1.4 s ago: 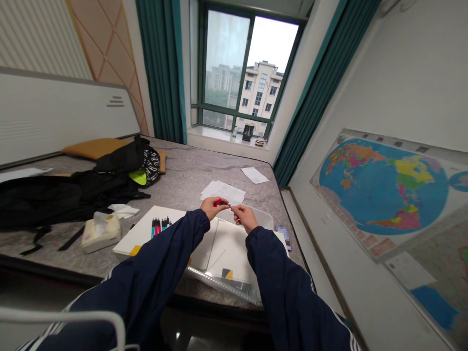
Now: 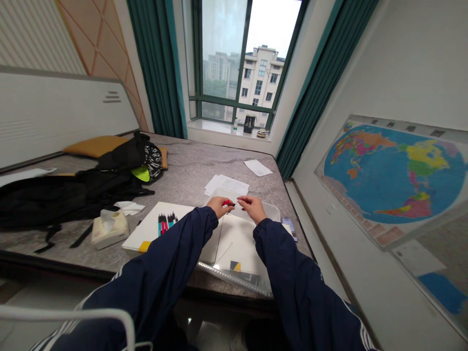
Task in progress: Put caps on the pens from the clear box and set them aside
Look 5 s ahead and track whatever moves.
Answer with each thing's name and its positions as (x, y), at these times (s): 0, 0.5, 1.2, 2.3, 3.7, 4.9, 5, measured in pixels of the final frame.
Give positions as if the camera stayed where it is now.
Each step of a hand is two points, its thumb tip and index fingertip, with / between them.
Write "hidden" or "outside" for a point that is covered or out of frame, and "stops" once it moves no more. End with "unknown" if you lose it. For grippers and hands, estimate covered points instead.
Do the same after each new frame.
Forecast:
red pen barrel: (227, 203) (227, 202) (227, 202) (226, 199) (223, 194) (228, 201) (229, 201)
thin pen refill: (226, 251) (226, 251) (226, 251) (224, 250) (244, 221) (235, 199) (236, 198)
left hand: (234, 208)/(234, 205) (234, 208)/(233, 205) (233, 208)/(233, 206) (232, 204)/(231, 202) (230, 197)/(229, 195) (234, 206)/(234, 205) (234, 206)/(234, 204)
right hand: (238, 202)/(237, 200) (237, 202)/(236, 201) (237, 203)/(236, 201) (229, 251)/(226, 248) (243, 219)/(239, 216) (235, 204)/(235, 196) (236, 202)/(238, 193)

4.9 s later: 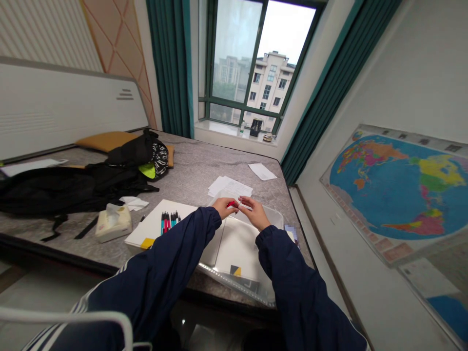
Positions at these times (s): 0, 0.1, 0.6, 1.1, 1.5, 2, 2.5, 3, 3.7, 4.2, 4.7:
red pen barrel: (233, 204) (233, 203) (231, 201) (230, 193) (232, 197) (231, 199) (233, 212) (235, 208) stops
black pen tip section: (236, 208) (236, 207) (238, 207) (240, 207) (244, 209) (244, 210) (244, 215) (244, 209) (245, 206) (244, 207) (242, 208)
thin pen refill: (239, 202) (240, 201) (239, 199) (238, 199) (239, 203) (240, 205) (238, 213) (240, 209) hidden hidden hidden
left hand: (238, 209)/(238, 208) (238, 209)/(238, 207) (239, 207)/(238, 204) (230, 196)/(234, 195) (231, 201)/(235, 198) (231, 202)/(236, 199) (230, 211)/(235, 211) stops
right hand: (239, 207)/(240, 199) (241, 205)/(242, 196) (237, 213)/(238, 209) (240, 212)/(238, 208) (243, 214)/(241, 210) (244, 215)/(242, 210) (246, 220)/(241, 216) (244, 209)/(244, 209) (244, 207)/(245, 204) (243, 206)/(244, 209) (243, 205)/(245, 214)

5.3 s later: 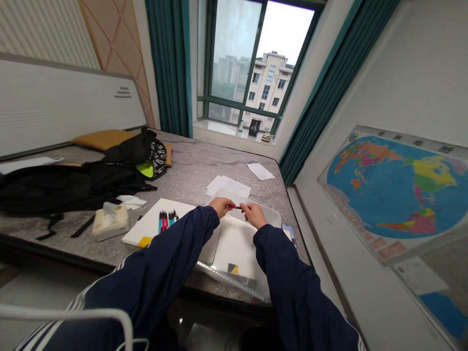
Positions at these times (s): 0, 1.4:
right hand: (242, 204)/(243, 213) (238, 207)/(239, 203)

